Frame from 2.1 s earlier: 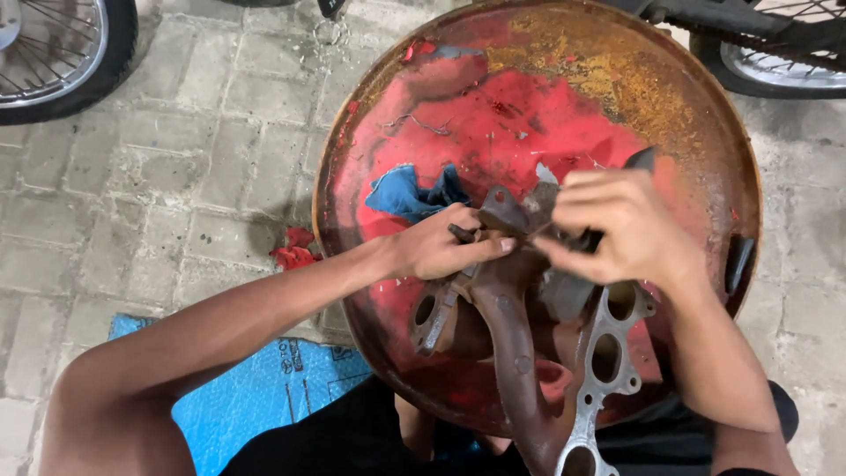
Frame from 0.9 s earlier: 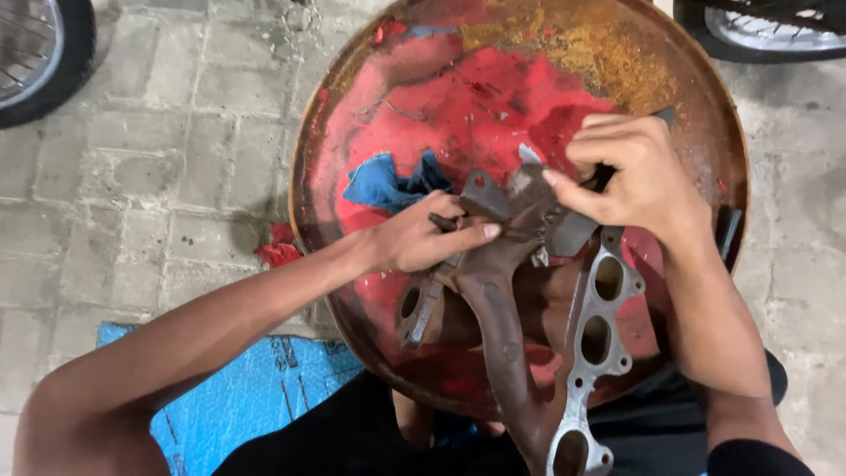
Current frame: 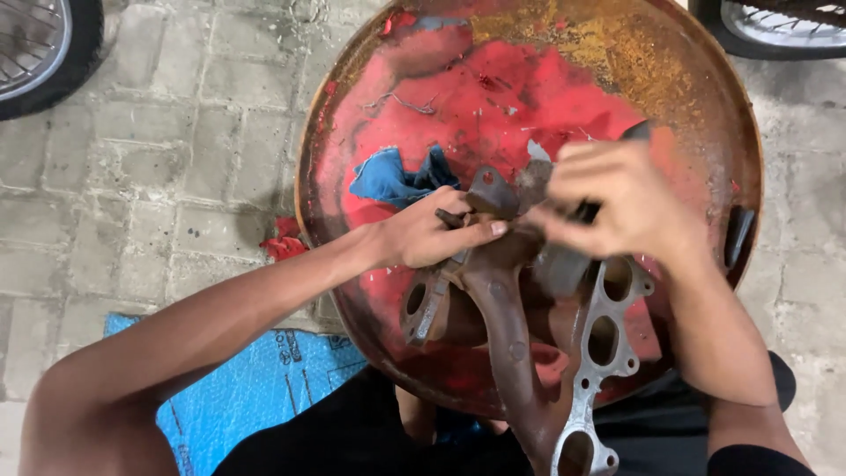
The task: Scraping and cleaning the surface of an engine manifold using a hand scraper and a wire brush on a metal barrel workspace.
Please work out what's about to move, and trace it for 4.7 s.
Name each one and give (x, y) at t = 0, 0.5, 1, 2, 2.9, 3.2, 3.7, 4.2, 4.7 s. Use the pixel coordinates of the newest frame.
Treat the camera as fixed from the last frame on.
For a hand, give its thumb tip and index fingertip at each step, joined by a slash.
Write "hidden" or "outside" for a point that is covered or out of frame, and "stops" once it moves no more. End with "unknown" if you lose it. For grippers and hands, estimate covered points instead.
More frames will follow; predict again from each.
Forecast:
dark-handled wire brush: (591, 212) (606, 192) (597, 200) (586, 217) (612, 183) (616, 177) (587, 216) (603, 191) (596, 203)
left hand: (504, 227)/(455, 236) (506, 228)/(451, 233) (503, 226)/(457, 237) (500, 222)/(500, 235) (507, 224)/(459, 237) (505, 223)/(473, 246) (508, 225)/(456, 246) (505, 222)/(464, 248) (505, 222)/(468, 246)
right hand: (538, 207)/(564, 227) (552, 188)/(585, 213) (541, 199)/(574, 219) (526, 217)/(583, 224) (556, 180)/(600, 202) (556, 180)/(607, 192) (533, 212)/(584, 218) (546, 193)/(594, 204) (537, 200)/(588, 209)

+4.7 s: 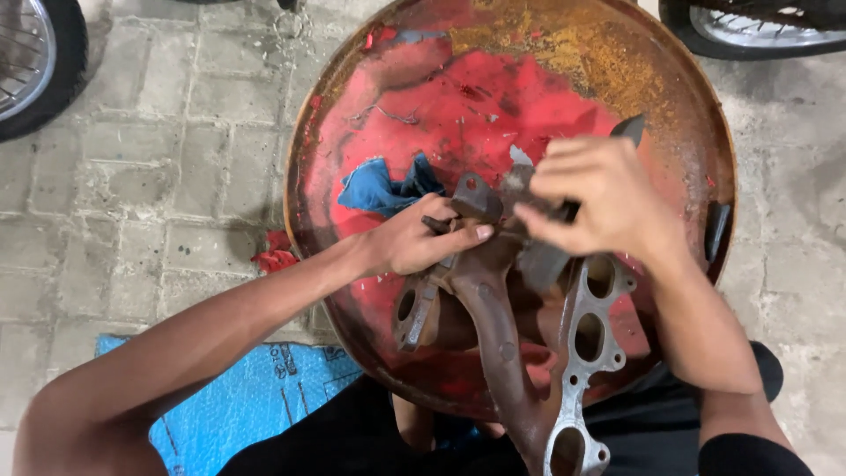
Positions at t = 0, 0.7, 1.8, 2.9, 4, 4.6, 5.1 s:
dark-handled wire brush: (575, 204) (575, 203) (592, 180) (590, 185) (571, 215) (581, 197) (655, 143)
left hand: (489, 226)/(455, 251) (484, 226)/(494, 235) (492, 228)/(456, 252) (492, 227)/(444, 236) (493, 230)/(451, 236) (491, 229)/(443, 237) (491, 232)/(443, 243)
right hand: (519, 204)/(569, 210) (520, 207)/(570, 213) (532, 185)/(583, 194) (536, 182)/(565, 200) (511, 212)/(558, 221) (526, 195)/(557, 210) (604, 113)/(643, 156)

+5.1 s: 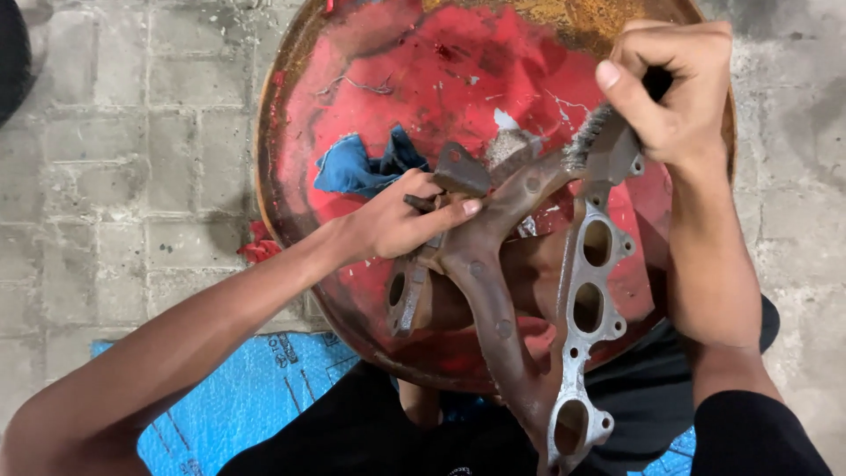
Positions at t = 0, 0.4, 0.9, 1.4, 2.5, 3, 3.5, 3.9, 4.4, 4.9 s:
dark-handled wire brush: (650, 90) (619, 114) (583, 144) (565, 164) (560, 173) (574, 142) (560, 170) (563, 158) (570, 144) (554, 177)
left hand: (477, 203)/(428, 220) (477, 203)/(426, 219) (477, 203)/(426, 217) (476, 202)/(430, 215) (474, 201)/(446, 218) (472, 199)/(465, 220) (474, 198)/(455, 226) (477, 201)/(427, 216) stops
right hand: (593, 60)/(638, 105) (561, 90)/(613, 121) (530, 133)/(560, 158) (509, 156)/(548, 174) (503, 175)/(537, 184) (514, 144)/(566, 153) (497, 173)/(554, 176) (507, 154)/(529, 168) (512, 134)/(546, 157) (494, 168)/(534, 185)

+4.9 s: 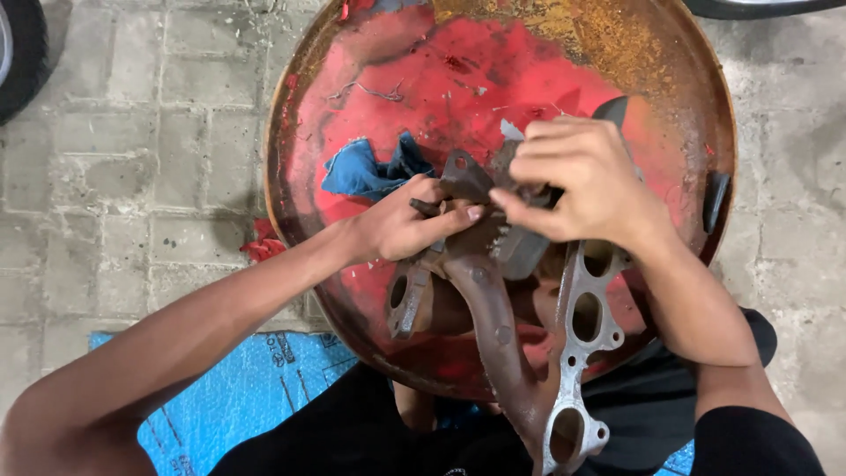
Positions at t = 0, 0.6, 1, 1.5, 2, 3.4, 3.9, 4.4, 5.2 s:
dark-handled wire brush: (558, 189) (608, 132) (591, 153) (567, 153) (567, 144) (564, 145) (558, 147) (553, 142) (573, 139)
right hand: (499, 177)/(538, 196) (556, 99)/(597, 131) (539, 163)/(574, 156) (557, 222)/(548, 157) (508, 184)/(532, 168) (498, 218)/(505, 160) (513, 232)/(527, 177) (531, 216)/(516, 168) (526, 233)/(538, 187)

